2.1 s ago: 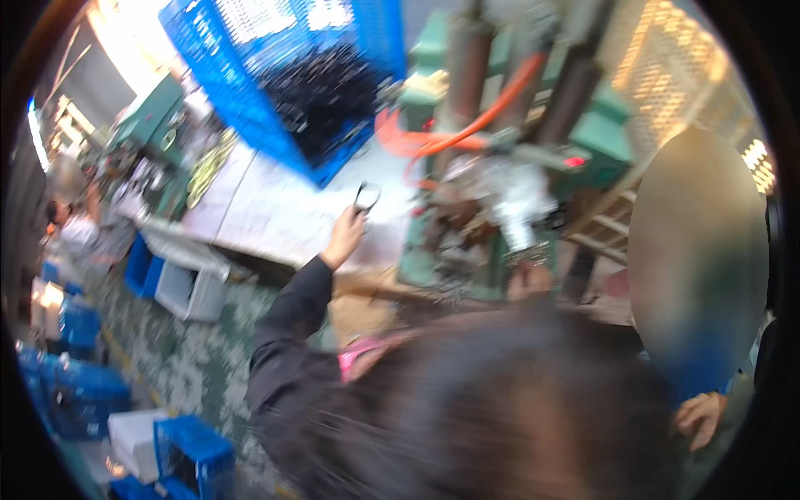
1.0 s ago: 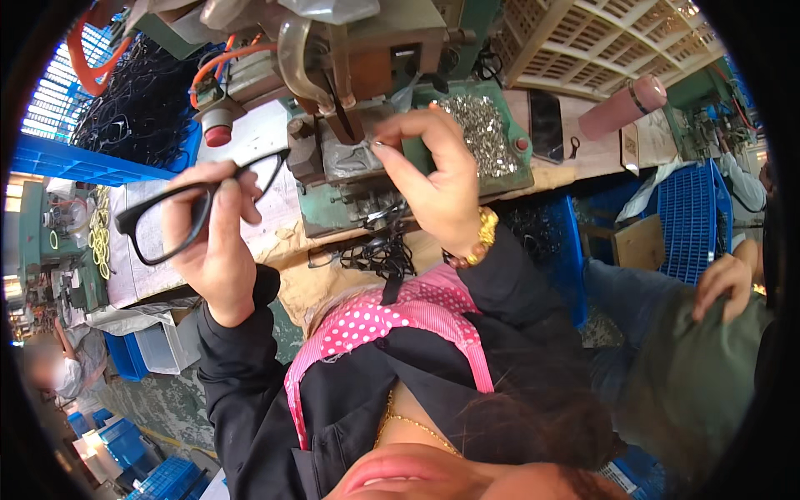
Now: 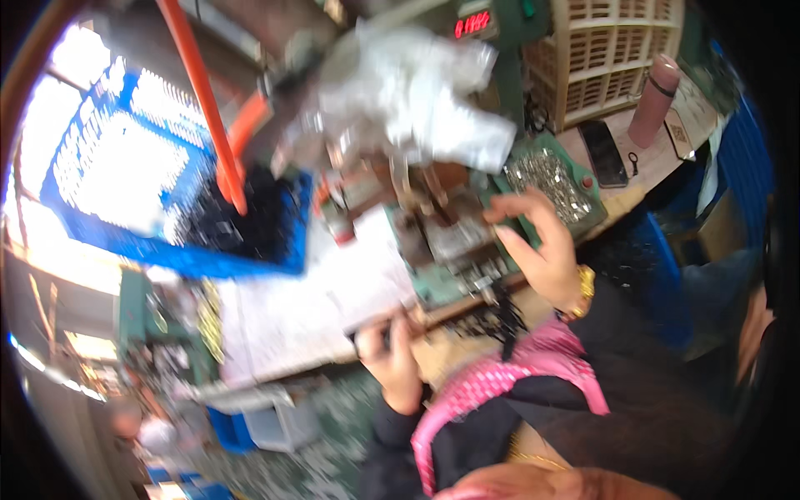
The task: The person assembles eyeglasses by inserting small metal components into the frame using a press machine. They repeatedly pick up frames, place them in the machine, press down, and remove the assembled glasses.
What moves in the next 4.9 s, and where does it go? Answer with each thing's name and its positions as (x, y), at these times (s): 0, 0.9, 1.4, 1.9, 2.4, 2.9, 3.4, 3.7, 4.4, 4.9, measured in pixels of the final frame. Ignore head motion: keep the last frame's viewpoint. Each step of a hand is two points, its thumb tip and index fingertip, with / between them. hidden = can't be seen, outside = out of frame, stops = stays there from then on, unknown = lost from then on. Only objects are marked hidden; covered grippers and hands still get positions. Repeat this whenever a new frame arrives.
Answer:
black eyeglass frame: (381, 332) (445, 320) (435, 331) (433, 341) (435, 339) (446, 331) (465, 318) (461, 311) (412, 333) (421, 316)
left hand: (404, 322)/(398, 312) (457, 321)/(456, 314) (448, 331)/(445, 322) (445, 345)/(444, 331) (445, 342)/(444, 333) (457, 334)/(456, 324) (472, 322)/(473, 315) (472, 318)/(472, 310) (424, 328)/(420, 325) (418, 303)/(426, 292)
right hand: (509, 231)/(503, 206) (596, 299)/(596, 260) (568, 247)/(562, 204) (600, 94)/(596, 64) (594, 19)/(588, 2) (556, 20)/(550, 4) (364, 3)/outside (383, 135)/(324, 72) (599, 230)/(604, 195) (523, 187)/(517, 170)

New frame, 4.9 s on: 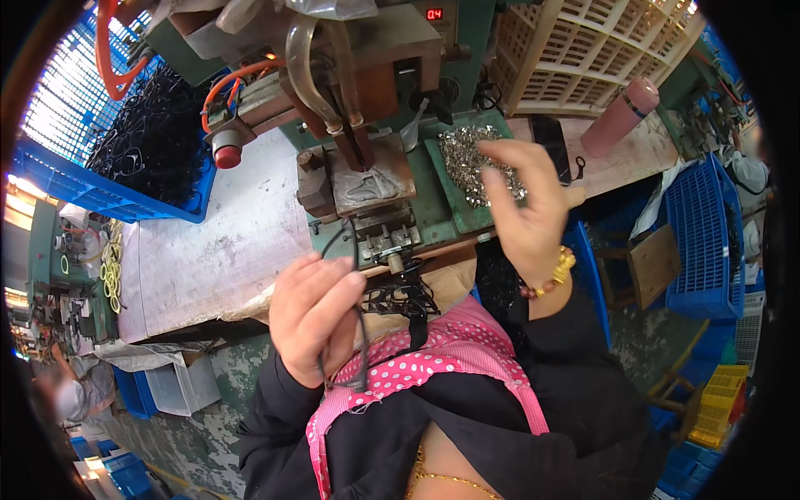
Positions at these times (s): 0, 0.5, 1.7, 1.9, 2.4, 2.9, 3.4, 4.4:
black eyeglass frame: (348, 306) (377, 260) (392, 266) (393, 261) (393, 261) (393, 261) hidden hidden
black eyeglass frame: hidden hidden hidden hidden hidden hidden (247, 184) (192, 182)
blue plastic crate of eyeglass frames: (119, 131) (119, 131) (119, 131) (119, 131) (118, 132) (116, 150) stops
left hand: (346, 291)/(358, 276) (376, 275)/(390, 241) (352, 258)/(371, 228) (172, 202)/(133, 200) (168, 209)/(152, 218) (210, 213)/(195, 192) (252, 201)/(246, 204) (216, 179)/(214, 157)
right hand: (489, 173)/(488, 152) (477, 174)/(478, 169) (473, 178)/(473, 171) (474, 176)/(474, 170) (477, 176)/(477, 173) (480, 172)/(479, 166) (479, 174)/(475, 165) (365, 179)/(381, 135)

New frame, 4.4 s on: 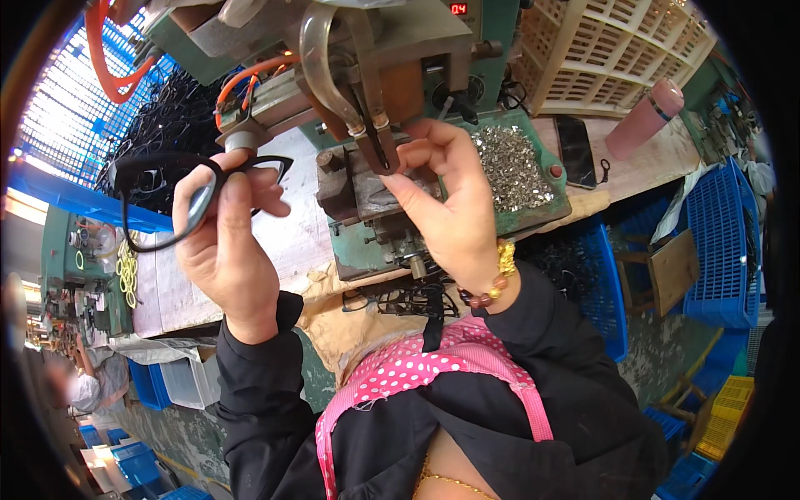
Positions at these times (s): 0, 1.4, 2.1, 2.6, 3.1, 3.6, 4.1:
black eyeglass frame: (206, 185) (360, 265) (360, 265) hidden hidden hidden hidden
black eyeglass frame: hidden hidden hidden hidden hidden (233, 209) (256, 260)
left hand: (230, 183)/(228, 159) (339, 286)/(346, 242) (317, 302)/(323, 284) (222, 208)/(207, 182) (215, 200)/(206, 190) (241, 205)/(240, 196) (243, 247)/(261, 239)
right hand: (388, 180)/(405, 134) (552, 151)/(592, 135) (521, 184)/(530, 158) (479, 180)/(485, 173) (484, 184)/(494, 177) (487, 182)/(484, 173) (472, 182)/(472, 172)

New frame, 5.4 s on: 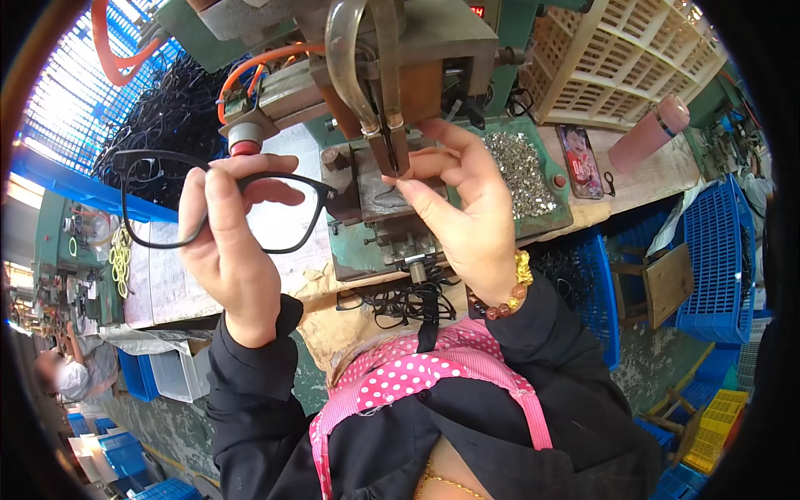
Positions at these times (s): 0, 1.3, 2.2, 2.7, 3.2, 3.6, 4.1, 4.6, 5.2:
black eyeglass frame: (222, 197) (428, 295) (414, 265) (414, 265) hidden hidden hidden hidden hidden
black eyeglass frame: hidden hidden hidden hidden (265, 217) (252, 237) (239, 182) (284, 216) (401, 259)
left hand: (214, 170)/(254, 169) (424, 253)/(441, 278) (322, 276)/(340, 274) (266, 166)/(253, 155) (271, 237)/(254, 237) (246, 227)/(258, 222) (252, 168)/(241, 169) (288, 205)/(324, 219) (407, 243)/(423, 267)
right hand: (403, 184)/(422, 126) (513, 185)/(513, 167) (507, 180)/(499, 167) (510, 186)/(502, 174) (509, 183)/(504, 176) (456, 182)/(451, 174) (395, 185)/(407, 154) (395, 184)/(410, 140) (546, 172)/(550, 153)

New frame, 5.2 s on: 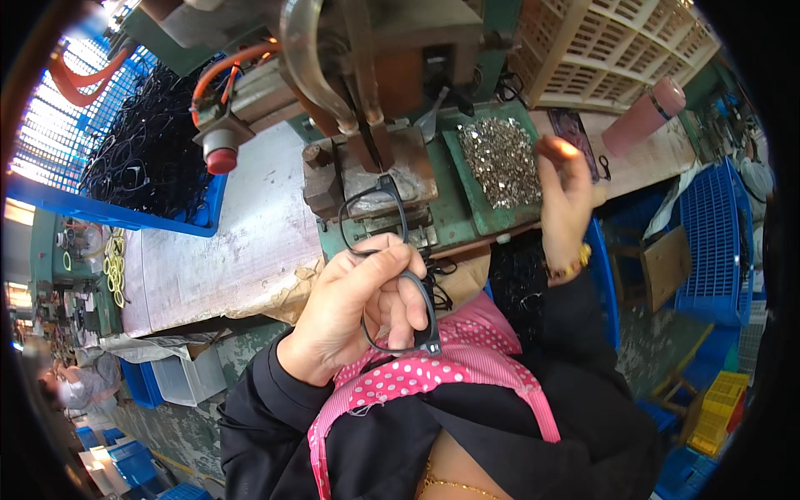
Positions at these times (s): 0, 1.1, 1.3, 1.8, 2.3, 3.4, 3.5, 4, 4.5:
black eyeglass frame: hidden hidden hidden hidden hidden (204, 200) (204, 200) (399, 266) (395, 268)
left hand: (396, 242)/(414, 266) (328, 287)/(371, 282) (298, 293)/(334, 292) (258, 208)/(232, 186) (224, 198)/(225, 191) (208, 170)/(243, 161) (207, 169)/(244, 162) (409, 244)/(437, 283) (409, 245)/(434, 282)
right hand: (541, 157)/(544, 137) (729, 378)/(749, 317) (630, 223)/(633, 163) (493, 174)/(496, 168) (496, 166)/(492, 158) (380, 182)/(401, 134) (379, 179)/(402, 130) (439, 158)/(447, 115) (488, 177)/(491, 162)

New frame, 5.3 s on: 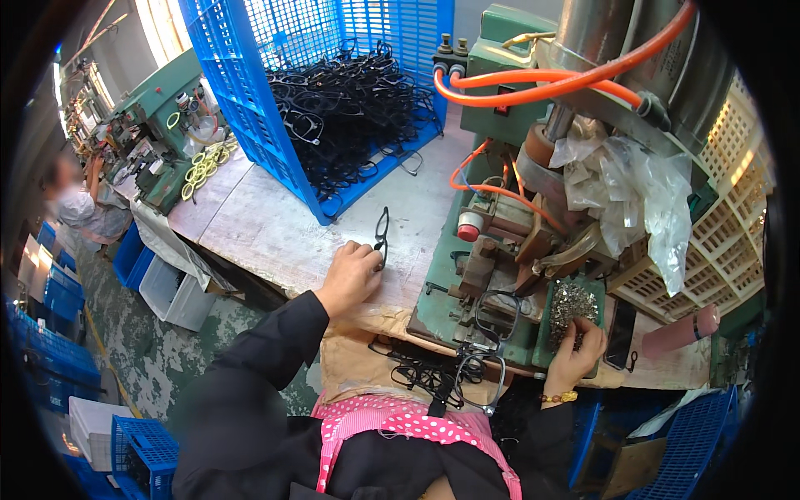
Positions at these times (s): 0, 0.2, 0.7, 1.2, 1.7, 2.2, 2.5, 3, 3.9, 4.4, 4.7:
black eyeglass frame: (380, 240) (395, 247) (397, 261) (387, 244) (429, 213) (485, 346) (484, 347) (479, 348) (479, 348) hidden hidden
black eyeglass frame: hidden hidden hidden hidden hidden hidden hidden hidden (331, 268) (362, 261) (428, 229)
left hand: (376, 272)/(375, 266) (392, 258)/(379, 260) (400, 241)/(388, 256) (400, 240)/(409, 236) (453, 223)/(454, 209) (482, 361)/(508, 343) (485, 359)/(508, 340) (340, 224)/(341, 214) (318, 269)/(308, 274) (372, 254)/(378, 261) (444, 217)/(456, 225)
right hand: (574, 324)/(577, 323) (577, 327)/(578, 316) (572, 325)/(575, 317) (544, 305)/(559, 285) (516, 285)/(544, 259) (592, 319)/(608, 303) (553, 324)/(561, 319) (562, 319)/(565, 314) (572, 323)/(573, 313) (544, 303)/(548, 293) (521, 294)/(526, 292)

